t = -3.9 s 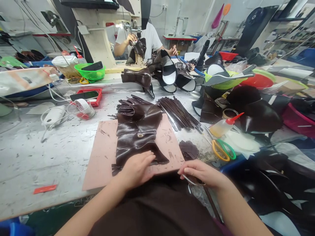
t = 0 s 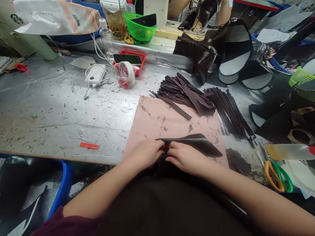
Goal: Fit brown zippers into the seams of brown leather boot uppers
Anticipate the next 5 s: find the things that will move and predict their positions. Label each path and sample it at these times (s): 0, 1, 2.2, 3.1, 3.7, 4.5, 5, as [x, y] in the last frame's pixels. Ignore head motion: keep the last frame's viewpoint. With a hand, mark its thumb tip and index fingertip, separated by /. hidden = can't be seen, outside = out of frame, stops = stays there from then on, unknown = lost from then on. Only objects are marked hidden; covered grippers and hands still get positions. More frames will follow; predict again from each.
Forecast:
brown leather boot upper: [185, 151] [181, 155] [183, 156] [183, 156] [184, 156] [189, 159] [189, 157]
left hand: [161, 150]/[162, 150] [153, 163]/[156, 163] [153, 169]/[160, 173] [159, 163]/[160, 165] [160, 170]/[166, 157] [171, 169]/[172, 164] [174, 168]/[175, 165]
right hand: [167, 159]/[169, 160] [169, 158]/[171, 163] [167, 157]/[172, 160] [165, 155]/[170, 157] [176, 154]/[181, 158] [187, 158]/[193, 155] [187, 155]/[189, 154]

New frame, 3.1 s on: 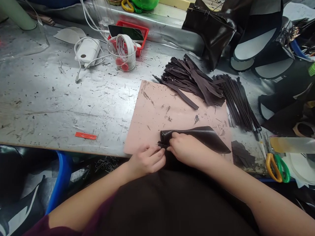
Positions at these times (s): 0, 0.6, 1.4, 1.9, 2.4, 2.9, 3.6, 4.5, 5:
brown leather boot upper: [188, 147] [189, 148] [194, 151] [194, 149] [195, 147] [194, 146] [198, 147] [198, 145] [203, 146]
thin silver marking pen: [261, 146] [261, 146] [261, 146] [261, 146] [261, 146] [261, 146] [261, 146] [261, 146] [263, 137]
left hand: [162, 154]/[163, 156] [163, 162]/[170, 148] [174, 161]/[175, 156] [178, 160]/[179, 156] [181, 161]/[180, 155] [190, 163]/[191, 153] [201, 166]/[201, 151] [201, 165]/[202, 150] [203, 162]/[201, 150]
right hand: [168, 147]/[173, 149] [180, 146]/[185, 150] [192, 151]/[198, 146] [192, 147]/[194, 146] [201, 144]/[204, 147] [198, 144]/[201, 145] [211, 143]/[215, 145] [214, 139]/[220, 143] [258, 144]/[262, 142]

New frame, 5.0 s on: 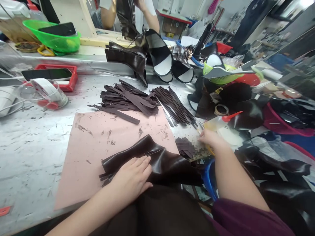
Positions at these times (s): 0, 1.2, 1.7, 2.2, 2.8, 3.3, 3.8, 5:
brown leather boot upper: [150, 163] [143, 169] [145, 166] [146, 165] [146, 165] [147, 165] [144, 176] hidden
thin silver marking pen: [201, 130] [135, 174] [135, 174] [138, 176] [140, 173] [140, 173] [212, 157] hidden
left hand: [151, 181]/[149, 168] [134, 200]/[135, 182] [132, 199]/[135, 182] [132, 198]/[135, 182] [133, 199]/[136, 182] [133, 199]/[136, 181] [114, 189]/[114, 181] unknown
right hand: [198, 137]/[201, 135] [135, 171]/[133, 174] [132, 173]/[132, 176] [133, 173]/[133, 177] [137, 169]/[136, 172] [137, 169]/[137, 174] [187, 148]/[184, 155] unknown

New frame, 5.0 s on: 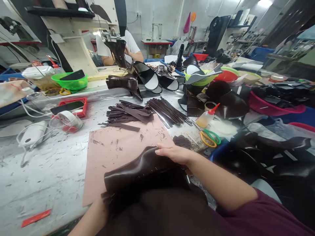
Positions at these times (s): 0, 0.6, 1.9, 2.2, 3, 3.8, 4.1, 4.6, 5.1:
brown leather boot upper: hidden [136, 164] [129, 168] [129, 170] [135, 172] [136, 171] [131, 173] [131, 171] [130, 169]

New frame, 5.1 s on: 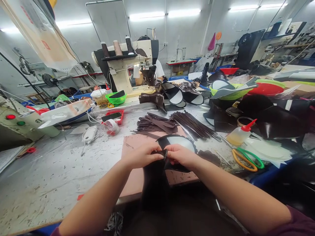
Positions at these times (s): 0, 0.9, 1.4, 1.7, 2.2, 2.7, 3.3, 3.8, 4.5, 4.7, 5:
brown leather boot upper: [161, 165] [160, 168] [159, 170] [159, 171] [159, 170] [158, 171] [159, 170] [159, 170] [159, 170] [158, 164] [168, 168]
left hand: [163, 157]/[160, 158] [162, 158]/[160, 160] [159, 159]/[157, 161] [162, 159]/[161, 161] [160, 162]/[163, 164] [163, 163]/[159, 164] [165, 164]/[168, 159] [165, 158]/[169, 157] [171, 154]/[176, 154] [163, 145]/[164, 135] [144, 176]/[142, 184]
right hand: [159, 153]/[166, 158] [174, 168]/[170, 167] [167, 164]/[167, 166] [167, 161]/[167, 161] [166, 161]/[166, 151] [170, 157]/[170, 152] [169, 152]/[173, 153] [171, 151]/[173, 151] [174, 149]/[176, 151] [176, 144]/[178, 146] [181, 157]/[180, 156]

